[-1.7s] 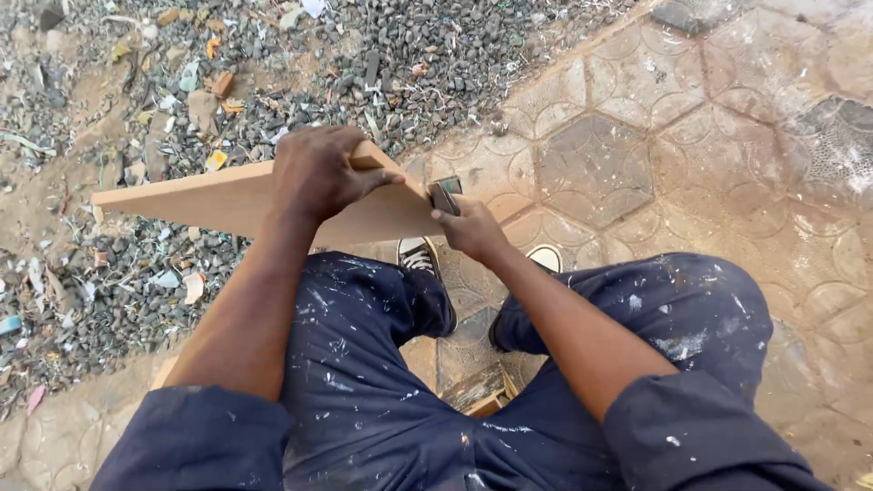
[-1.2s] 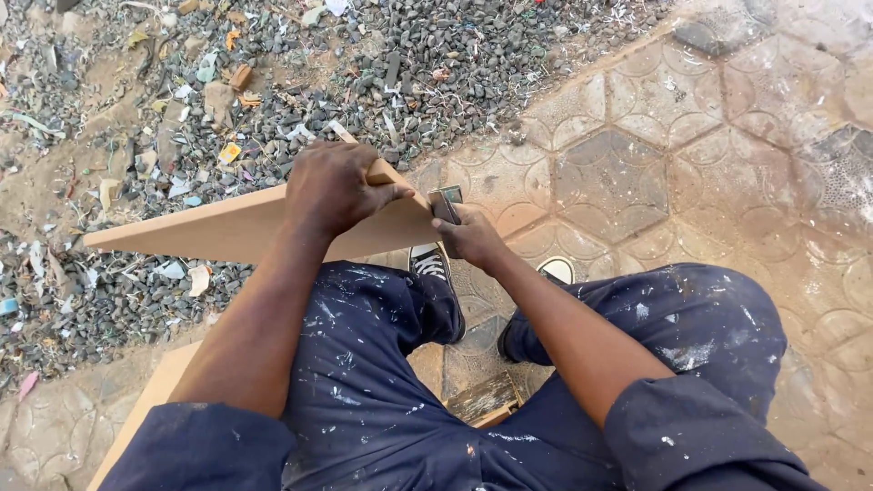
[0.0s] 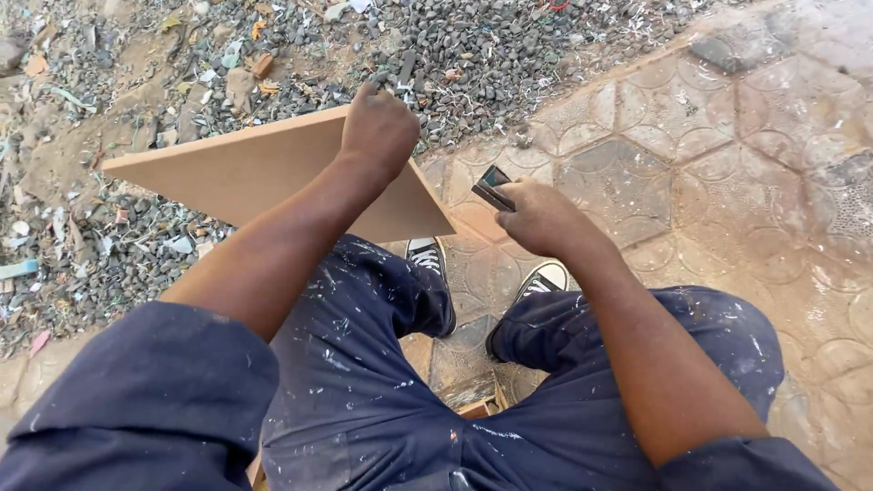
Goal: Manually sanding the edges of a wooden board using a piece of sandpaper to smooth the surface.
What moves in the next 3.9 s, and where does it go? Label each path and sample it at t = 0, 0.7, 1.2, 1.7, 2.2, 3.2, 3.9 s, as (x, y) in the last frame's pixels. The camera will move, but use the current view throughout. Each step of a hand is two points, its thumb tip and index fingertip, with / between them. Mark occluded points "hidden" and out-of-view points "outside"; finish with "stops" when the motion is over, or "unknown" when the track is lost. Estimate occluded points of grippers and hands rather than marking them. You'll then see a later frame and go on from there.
tan wooden board: (289, 177) (289, 172) (289, 168) (282, 168) (291, 163) (283, 160) (275, 185)
sandpaper-wrapped sanding block: (494, 188) (492, 201) (471, 199) (438, 192) (437, 183) (468, 226) (488, 184)
left hand: (399, 124)/(393, 135) (390, 138)/(388, 133) (393, 136)/(393, 139) (398, 143)/(407, 137) (394, 144)/(400, 140) (429, 128)/(408, 128) (436, 172)/(421, 144)
right hand: (502, 218)/(498, 213) (509, 239)/(513, 235) (468, 225)/(465, 210) (450, 214)/(435, 206) (416, 196)/(425, 190) (485, 204)/(473, 224) (477, 158)/(479, 176)

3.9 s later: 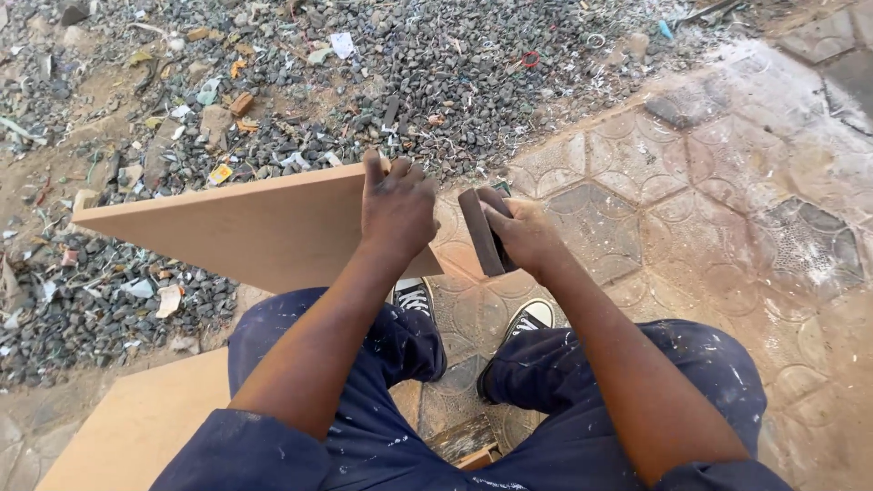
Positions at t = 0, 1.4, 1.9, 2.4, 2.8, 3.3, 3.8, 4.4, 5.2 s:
tan wooden board: (277, 229) (259, 224) (261, 226) (261, 224) (259, 223) (261, 222) (262, 224) (262, 223) (280, 213)
sandpaper-wrapped sanding block: (486, 230) (479, 201) (478, 201) (477, 206) (468, 218) (472, 219) (472, 218) (470, 219) (459, 272)
left hand: (433, 219)/(420, 194) (441, 232)/(427, 206) (441, 229)/(424, 198) (436, 221)/(420, 193) (438, 219)/(421, 191) (439, 216)/(421, 191) (438, 212)/(421, 191) (438, 208)/(420, 191) (402, 181)/(393, 168)
right hand: (477, 207)/(477, 223) (490, 188)/(487, 186) (489, 188)/(488, 187) (488, 194)/(486, 196) (474, 203)/(473, 206) (475, 207)/(475, 210) (473, 206)/(475, 207) (469, 205)/(473, 205) (458, 259)/(456, 267)

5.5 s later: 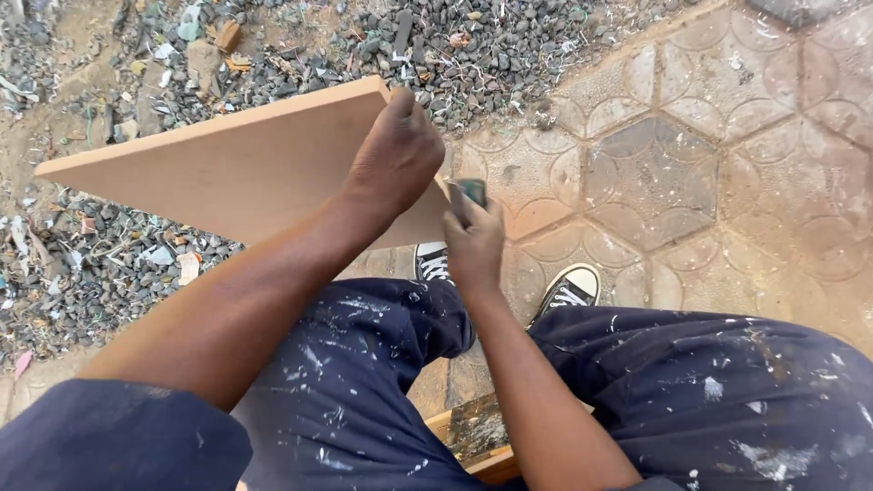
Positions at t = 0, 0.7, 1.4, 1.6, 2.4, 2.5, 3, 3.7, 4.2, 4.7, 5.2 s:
tan wooden board: (273, 170) (260, 159) (265, 153) (264, 150) (268, 146) (267, 148) (271, 144) (278, 140) (279, 144) stops
sandpaper-wrapped sanding block: (467, 199) (469, 217) (463, 208) (453, 179) (454, 230) (463, 232) (463, 201) (465, 202) (472, 220) (471, 212) (459, 187)
left hand: (411, 130)/(402, 146) (399, 126)/(400, 138) (398, 131)/(403, 137) (409, 130)/(408, 140) (435, 122)/(412, 139) (424, 129)/(406, 143) (409, 131)/(410, 138) (409, 128)/(413, 138) (409, 132)/(413, 140) (412, 141)/(423, 135) (410, 139)/(422, 132)
right hand: (449, 213)/(451, 193) (451, 218)/(449, 223) (424, 195)/(472, 188) (395, 171)/(455, 156) (418, 234)/(454, 220) (428, 243)/(456, 227) (448, 216)/(452, 203) (450, 216)/(452, 210) (457, 238)/(468, 218) (463, 231)/(461, 217) (459, 217)/(449, 202)

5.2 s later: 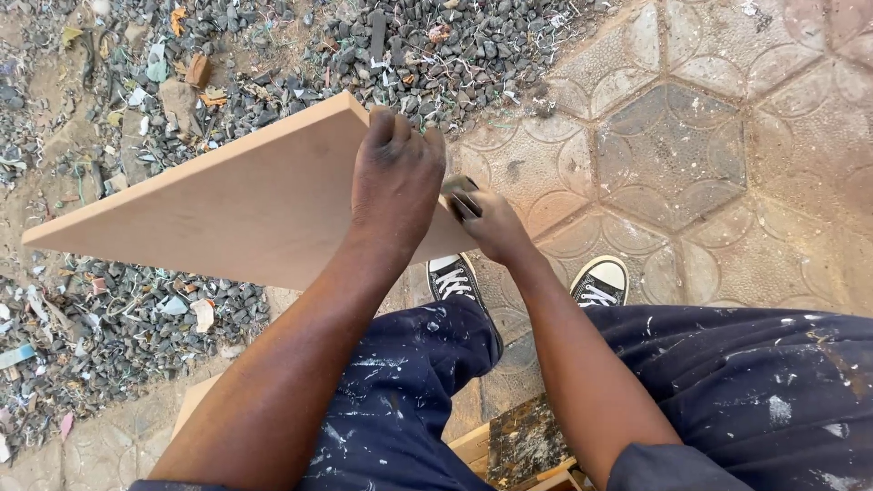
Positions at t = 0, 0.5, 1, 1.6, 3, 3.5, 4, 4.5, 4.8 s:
sandpaper-wrapped sanding block: (461, 198) (455, 158) (451, 186) (455, 165) (453, 195) (460, 196) (473, 216) (468, 206) (480, 230)
left hand: (401, 163)/(414, 155) (409, 157)/(417, 151) (408, 157)/(424, 139) (408, 159)/(436, 102) (406, 159)/(415, 153) (405, 153)/(418, 149) (403, 150)/(414, 151) (403, 154)/(416, 155) (436, 149)/(413, 150)
right hand: (465, 230)/(453, 214) (450, 201)/(435, 188) (457, 201)/(427, 194) (435, 197)/(426, 189) (431, 208)/(432, 207) (462, 228)/(456, 217) (489, 239)/(478, 242) (479, 238)/(476, 235) (462, 233)/(469, 219)

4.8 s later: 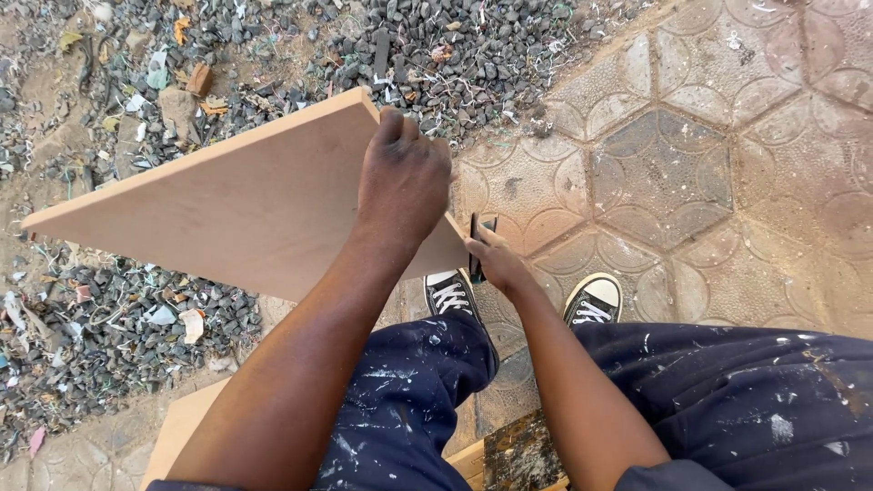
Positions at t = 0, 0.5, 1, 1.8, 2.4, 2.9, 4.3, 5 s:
tan wooden board: (267, 199) (274, 194) (263, 210) (265, 214) (270, 222) (245, 222) (223, 218) (223, 218)
sandpaper-wrapped sanding block: (480, 243) (472, 229) (465, 179) (455, 200) (452, 200) (444, 205) (449, 211) (454, 239)
left hand: (442, 163)/(420, 163) (433, 165)/(431, 162) (400, 170)/(406, 171) (406, 180)/(419, 162) (407, 184)/(427, 162) (401, 178)/(407, 193) (418, 174)/(400, 201) (408, 186)/(410, 199)
right hand: (462, 246)/(468, 232) (442, 241)/(459, 212) (455, 223)/(453, 184) (453, 231)/(444, 218) (461, 219)/(444, 214) (427, 234)/(427, 220) (389, 217)/(429, 195) (432, 263)/(440, 242)

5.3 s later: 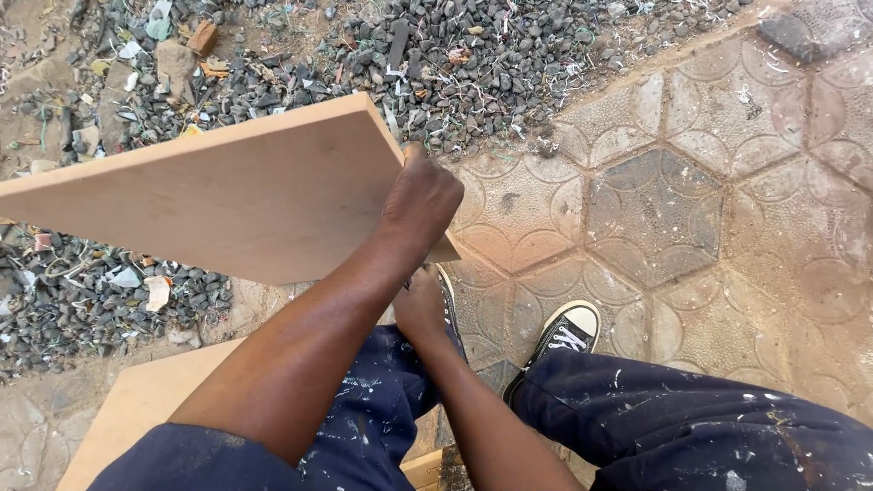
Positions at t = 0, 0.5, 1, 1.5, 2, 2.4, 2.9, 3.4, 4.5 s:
tan wooden board: (248, 191) (242, 191) (255, 195) (267, 201) (275, 197) (279, 196) (277, 203) (262, 195) (259, 197)
sandpaper-wrapped sanding block: (409, 281) (460, 234) (465, 238) (469, 237) (471, 249) (475, 241) (474, 252) (469, 252) (463, 246)
left hand: (424, 184)/(426, 197) (423, 180)/(426, 193) (433, 181)/(430, 197) (443, 175)/(442, 189) (453, 174)/(450, 185) (453, 175)/(451, 185) (453, 180)/(452, 190) (445, 184)/(446, 195) (437, 192)/(434, 204)
right hand: (395, 285)/(394, 271) (432, 228)/(458, 221) (424, 236)/(457, 218) (422, 245)/(454, 223) (438, 252)/(453, 243) (446, 257)/(450, 240) (460, 280)/(460, 282) (457, 273)/(462, 279) (435, 255)/(435, 243)

